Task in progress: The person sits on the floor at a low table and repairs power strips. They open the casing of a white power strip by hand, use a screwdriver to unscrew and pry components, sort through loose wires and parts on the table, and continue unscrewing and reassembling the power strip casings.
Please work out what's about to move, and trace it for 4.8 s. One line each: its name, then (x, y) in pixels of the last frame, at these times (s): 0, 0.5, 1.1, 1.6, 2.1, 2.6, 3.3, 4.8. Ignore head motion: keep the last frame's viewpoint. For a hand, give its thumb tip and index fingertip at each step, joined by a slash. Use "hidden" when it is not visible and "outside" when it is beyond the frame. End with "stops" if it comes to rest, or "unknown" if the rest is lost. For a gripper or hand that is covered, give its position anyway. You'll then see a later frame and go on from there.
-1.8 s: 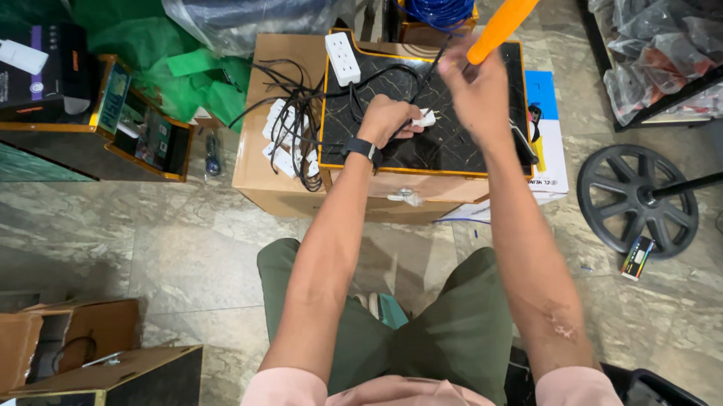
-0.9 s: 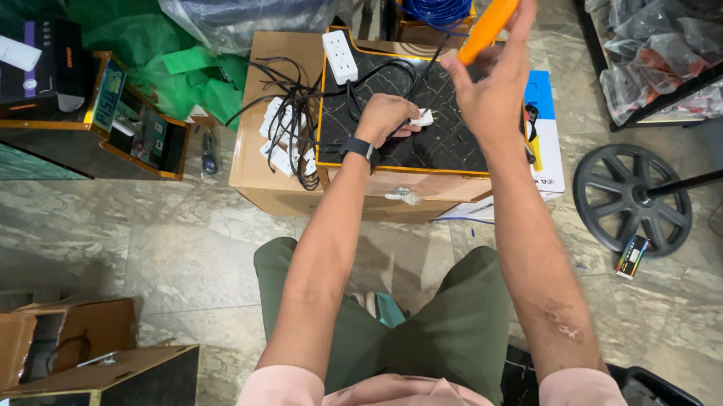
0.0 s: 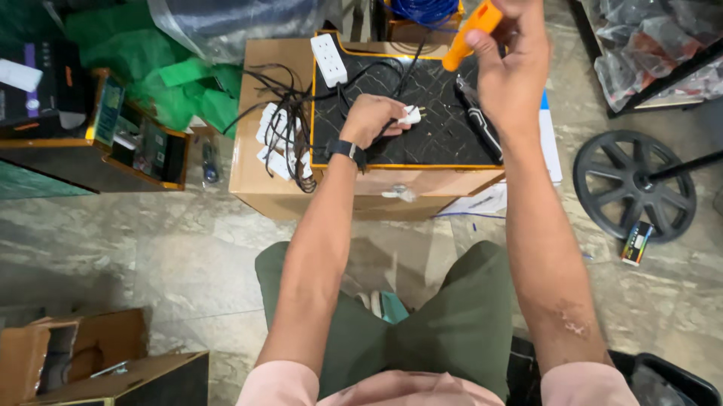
orange-handled screwdriver: (454, 60) (452, 62) (454, 60) (491, 52) (433, 121) (440, 102) stops
white power strip with black cord and plug: (329, 60) (329, 60) (329, 60) (329, 60) (329, 60) (345, 59) (369, 57) (402, 135)
left hand: (403, 111)/(407, 110) (403, 111)/(408, 108) (401, 112)/(403, 111) (397, 107)/(402, 107) (387, 91)/(395, 87) (334, 51)/(343, 33) (340, 96)/(334, 81) (394, 91)/(397, 93)
right hand: (465, 29)/(490, 6) (458, 29)/(489, 10) (461, 31)/(489, 15) (519, 21)/outside (428, 155)/(416, 148) (399, 119)/(382, 96) (415, 42)/(409, 40) (409, 131)/(421, 120)

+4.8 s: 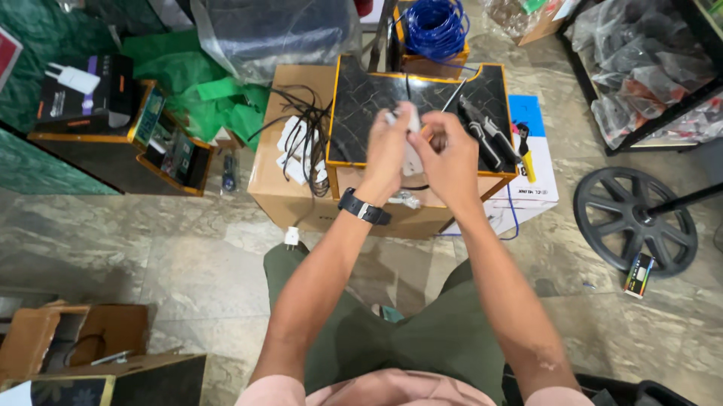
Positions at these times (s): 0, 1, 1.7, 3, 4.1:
white power strip with black cord and plug: (409, 144) (409, 142) (372, 112) (357, 161) (358, 156)
left hand: (403, 105)/(406, 110) (421, 124)/(416, 111) (367, 77)/(388, 75) (363, 143)/(368, 135) (374, 155)/(368, 145)
right hand: (415, 140)/(426, 130) (432, 113)/(428, 97) (424, 206)/(417, 209) (403, 200)/(403, 193) (362, 186)/(373, 139)

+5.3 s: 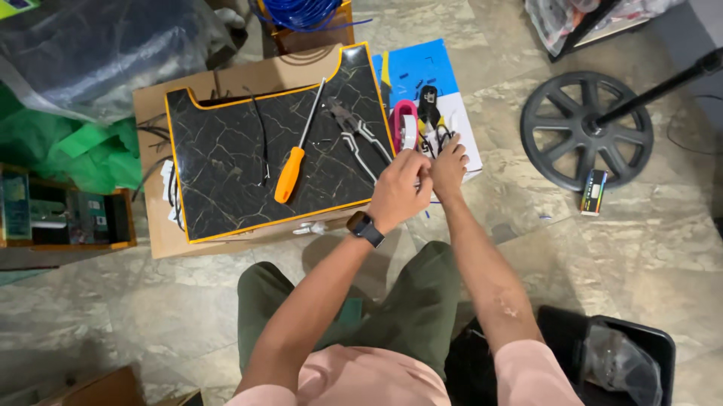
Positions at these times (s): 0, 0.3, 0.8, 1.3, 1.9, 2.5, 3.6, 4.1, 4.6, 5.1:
white power strip with black cord and plug: (438, 143) (437, 148) (441, 151) (442, 150) (416, 169) stops
white power strip casing: (187, 221) (187, 221) (187, 221) (187, 221) (187, 221) (218, 209) (221, 205) (219, 208) (194, 177) (255, 153)
left hand: (426, 173)/(425, 165) (427, 181)/(428, 174) (425, 174)/(427, 168) (421, 175)/(423, 172) (214, 178)/(212, 177) (211, 200)/(194, 195) (233, 212)/(196, 201) (223, 216)/(214, 216) (204, 182)/(199, 171) (186, 182)/(197, 190)
right hand: (423, 154)/(462, 125) (415, 159)/(457, 126) (467, 136)/(486, 140) (487, 142)/(504, 121) (301, 170)/(292, 166) (238, 180)/(228, 163) (229, 187)/(223, 170) (226, 186)/(221, 167) (226, 167)/(229, 160) (244, 166)/(262, 131)

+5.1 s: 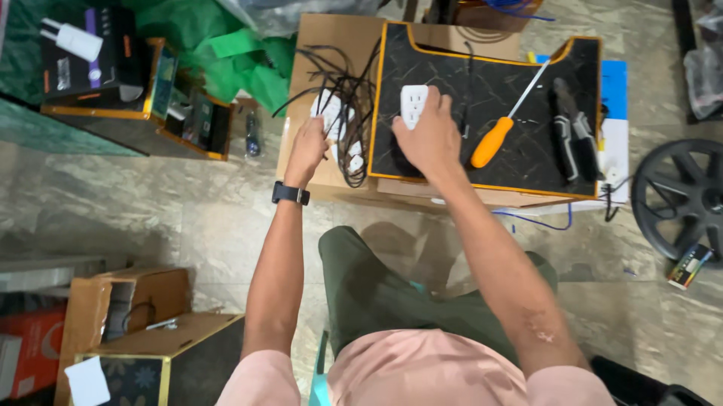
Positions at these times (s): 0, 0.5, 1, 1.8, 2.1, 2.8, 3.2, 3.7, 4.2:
long black cord: (352, 124) (352, 124) (352, 124) (358, 119) (362, 104) (382, 72) (348, 54) (331, 137) (341, 196)
left hand: (323, 116)/(326, 127) (334, 148)/(327, 157) (330, 117)/(317, 108) (371, 131)/(361, 131) (369, 105)/(369, 109) (397, 19)/(403, 12) outside (290, 92)/(290, 108) (271, 24)/(312, 36)
right hand: (397, 120)/(428, 92) (401, 137)/(426, 101) (403, 132)/(433, 93) (398, 127)/(429, 92) (398, 122)/(428, 91) (368, 110)/(383, 76) (356, 95)/(351, 93) (362, 86)/(348, 80) (350, 170)/(339, 169)

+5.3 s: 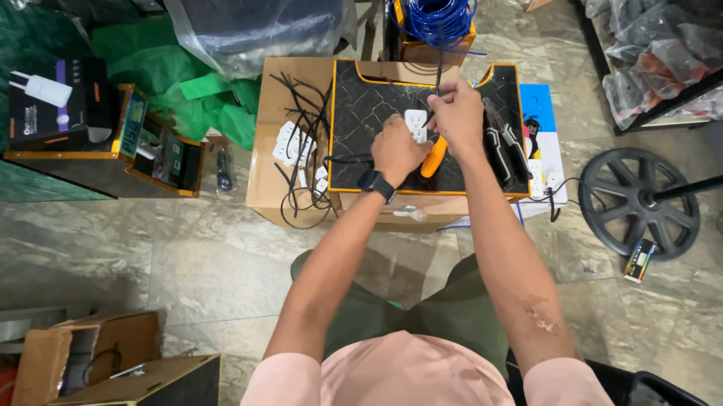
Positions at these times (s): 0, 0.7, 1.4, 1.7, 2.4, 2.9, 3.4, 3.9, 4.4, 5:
orange-handled screwdriver: (441, 144) (451, 126) (472, 128) (471, 120) (472, 141) (479, 136) (507, 79) (477, 128) (510, 106) (514, 91)
white power strip casing: (416, 127) (353, 131) (404, 138) (404, 141) (404, 141) (415, 140) (407, 132) stops
long black cord: (345, 159) (319, 164) (335, 156) (331, 155) (332, 163) stops
small silver screw: hidden hidden (441, 162) (441, 162) (441, 162) (441, 162) (441, 162) (415, 181) (434, 156) (458, 147)
left hand: (431, 144)/(402, 125) (366, 144)/(337, 131) (411, 148)/(388, 137) (378, 132)/(375, 132) (405, 149)/(371, 105) (391, 143)/(404, 130) (387, 131)/(389, 117) (406, 140)/(396, 116) (408, 144)/(403, 116) (406, 145)/(408, 128)
right hand: (430, 97)/(438, 88) (418, 138)/(438, 124) (462, 150)/(473, 131) (444, 144)/(438, 132) (468, 147)/(474, 135) (475, 164)/(491, 139) (532, 86)/(568, 59) (504, 102)/(527, 74) (545, 84)/(579, 58) (537, 66)/(567, 32)

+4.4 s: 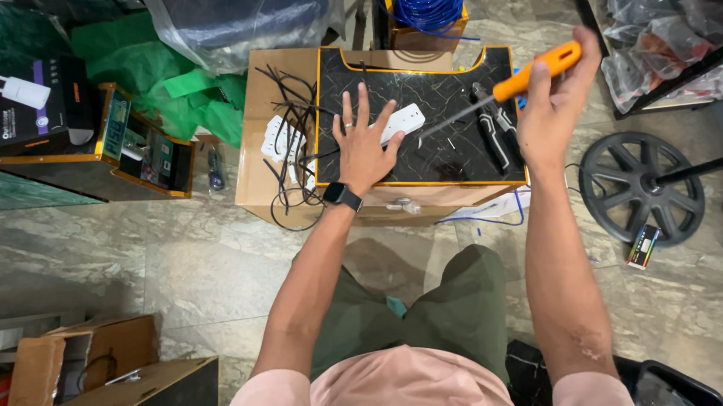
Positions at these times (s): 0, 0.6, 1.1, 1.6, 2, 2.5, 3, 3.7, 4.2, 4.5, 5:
orange-handled screwdriver: (504, 90) (508, 73) (515, 81) (519, 83) (480, 72) (449, 67) (439, 63) (465, 67) (453, 69) (451, 70) (442, 65)
white power strip casing: (400, 123) (399, 124) (397, 123) (385, 127) (405, 129) stops
small silver screw: (420, 142) (441, 127) (441, 143) (441, 143) (441, 143) (441, 143) (441, 143) (441, 143) (441, 143) (441, 143) hidden
left hand: (400, 134)/(394, 105) (398, 136)/(400, 118) (409, 138)/(403, 117) (441, 146)/(437, 141) (415, 143)/(412, 116) (412, 140)/(413, 123) (412, 141)/(407, 116) (215, 83)/(174, 39) unknown
right hand: (541, 65)/(576, 35) (531, 45)/(562, 6) (539, 57)/(574, 16) (554, 55)/(590, 25) (505, 47)/(537, 11) (458, 46)/(465, 2) (443, 29)/outside (477, 29)/(494, 11) (458, 28)/(469, 19) (449, 31)/(470, 32) (443, 30)/(467, 6)

